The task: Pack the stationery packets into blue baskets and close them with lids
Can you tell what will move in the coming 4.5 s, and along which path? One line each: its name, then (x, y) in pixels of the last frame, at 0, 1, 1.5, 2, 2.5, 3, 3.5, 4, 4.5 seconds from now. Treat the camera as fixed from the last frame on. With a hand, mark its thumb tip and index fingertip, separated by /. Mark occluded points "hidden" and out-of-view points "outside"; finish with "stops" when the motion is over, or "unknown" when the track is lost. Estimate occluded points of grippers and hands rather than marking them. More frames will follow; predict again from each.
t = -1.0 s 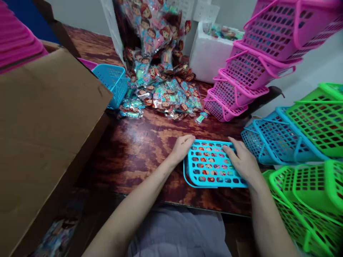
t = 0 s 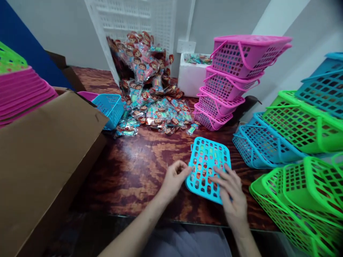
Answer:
filled blue basket with lid: (208, 169) (209, 161) (214, 157) (213, 154) (218, 152) (218, 154) (217, 159) (215, 161) hidden
left hand: (192, 167)/(187, 171) (203, 135)/(203, 137) (199, 136)/(203, 132) (199, 135)/(203, 130) (208, 131)/(209, 129) (200, 147)/(198, 141) (194, 149)/(193, 135) (196, 139)/(200, 150) unknown
right hand: (218, 185)/(209, 174) (209, 157)/(207, 145) (201, 158)/(204, 143) (196, 161)/(194, 146) (199, 159)/(197, 143) (206, 166)/(200, 149) (236, 175)/(237, 161) (243, 179)/(240, 167) unknown

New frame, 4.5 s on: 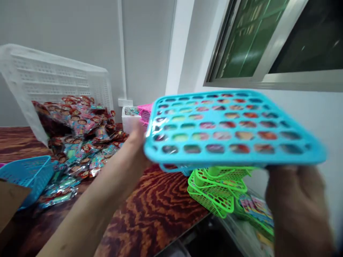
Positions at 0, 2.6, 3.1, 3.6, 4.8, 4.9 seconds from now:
empty blue basket: (27, 178) (68, 175) (120, 214) (120, 222) (129, 214) (130, 213)
empty blue basket: hidden (68, 176) (117, 216) (117, 228) (111, 234) (112, 232)
left hand: (143, 118)/(166, 126) (80, 180)/(80, 181) (98, 227)/(100, 219) (99, 228)/(99, 226) (115, 241)/(111, 222) (115, 242)/(113, 221)

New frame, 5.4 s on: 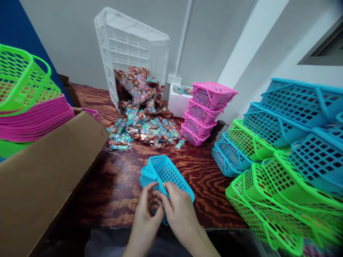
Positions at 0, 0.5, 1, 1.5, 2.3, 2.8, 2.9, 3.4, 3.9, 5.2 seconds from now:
empty blue basket: (170, 181) (175, 175) (203, 168) (207, 162) stops
empty blue basket: (158, 187) (154, 182) (123, 180) (127, 176) (114, 166) (116, 163) (117, 162) (121, 148) (124, 139) (125, 142)
bunch of stationery packets: hidden hidden hidden hidden (151, 128) (151, 132) (152, 132) (155, 136) (155, 183) (162, 181)
left hand: (163, 203)/(158, 186) (153, 197)/(149, 179) (103, 187)/(104, 179) (114, 168)/(115, 163) (123, 172)/(137, 161) (127, 168)/(136, 158) (127, 166)/(136, 157) (129, 157)/(137, 153) (133, 145)/(137, 140) (152, 209)/(157, 197)
right hand: (164, 194)/(160, 191) (189, 180)/(183, 170) (203, 172)/(199, 167) (171, 169)/(171, 155) (141, 128)/(152, 119) (146, 134)/(151, 123) (150, 134)/(151, 123) (159, 145)/(151, 138) (178, 188)/(162, 174) unknown

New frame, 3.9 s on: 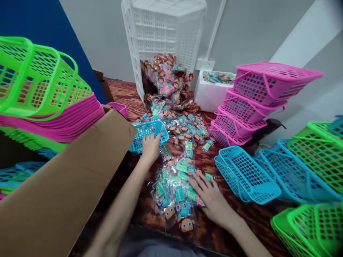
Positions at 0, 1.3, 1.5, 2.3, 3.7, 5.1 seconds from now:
bunch of stationery packets: (180, 189) (187, 189) (189, 189) (186, 192) (196, 230) (194, 239)
cartoon stationery packet: hidden hidden hidden hidden (198, 209) (196, 219)
left hand: (157, 144)/(161, 139) (176, 219)/(181, 206) (178, 219)/(182, 206) (158, 207)/(166, 193) (182, 232)/(186, 223) (177, 234)/(184, 205)

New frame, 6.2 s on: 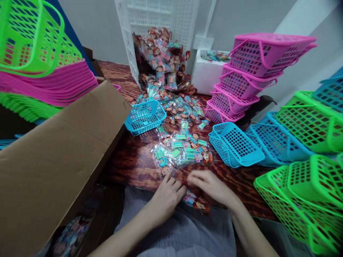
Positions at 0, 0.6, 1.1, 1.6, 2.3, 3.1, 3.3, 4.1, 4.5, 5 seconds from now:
bunch of stationery packets: (192, 198) (187, 185) (187, 183) (188, 182) (188, 182) (181, 186) (181, 187) (188, 190) (190, 189) (192, 192)
cartoon stationery packet: hidden (187, 135) (187, 129) (191, 129) (198, 143) (182, 174) (182, 176) hidden hidden hidden
cartoon stationery packet: hidden hidden hidden hidden hidden hidden hidden hidden (190, 148) (196, 145)
left hand: (179, 193)/(187, 188) (172, 180)/(179, 178) (171, 182)/(179, 175) (170, 183)/(179, 174) (170, 183)/(179, 175) (173, 187)/(177, 178) (170, 186)/(173, 166) (180, 185)/(184, 185) (179, 188)/(183, 185) (175, 190)/(184, 185)
right hand: (190, 175)/(189, 181) (192, 143)/(190, 141) (188, 134)/(190, 133) (187, 131)/(191, 129) (198, 145)/(194, 143) (189, 178)/(184, 176) (190, 181)/(181, 174) (195, 160)/(192, 162) (190, 150)/(191, 149) (193, 149)/(194, 148)

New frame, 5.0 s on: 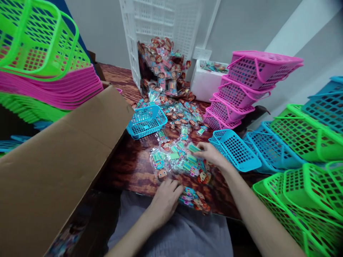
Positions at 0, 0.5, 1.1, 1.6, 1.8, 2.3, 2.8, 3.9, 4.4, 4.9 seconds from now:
cartoon stationery packet: (196, 151) (199, 165) (191, 189) hidden hidden hidden hidden hidden hidden hidden
cartoon stationery packet: hidden hidden hidden hidden hidden (185, 144) (186, 179) hidden hidden hidden
cartoon stationery packet: hidden hidden hidden hidden hidden hidden (204, 162) (199, 166) (200, 160) (190, 164)
left hand: (175, 197)/(185, 192) (179, 195)/(184, 193) (182, 198)/(186, 196) (178, 198)/(186, 190) (178, 200)/(186, 190) (177, 200)/(186, 190) (175, 199)/(184, 190) (172, 200)/(185, 184) (178, 202)/(186, 188) (178, 202)/(186, 187)
right hand: (193, 155)/(194, 154) (203, 166)/(203, 162) (188, 184)/(187, 187) (197, 165)/(194, 163) (193, 161)/(191, 161) (189, 147)/(185, 145) (193, 184)/(189, 177) (202, 169)/(202, 165) (203, 162)/(203, 160) (190, 166)/(189, 162)

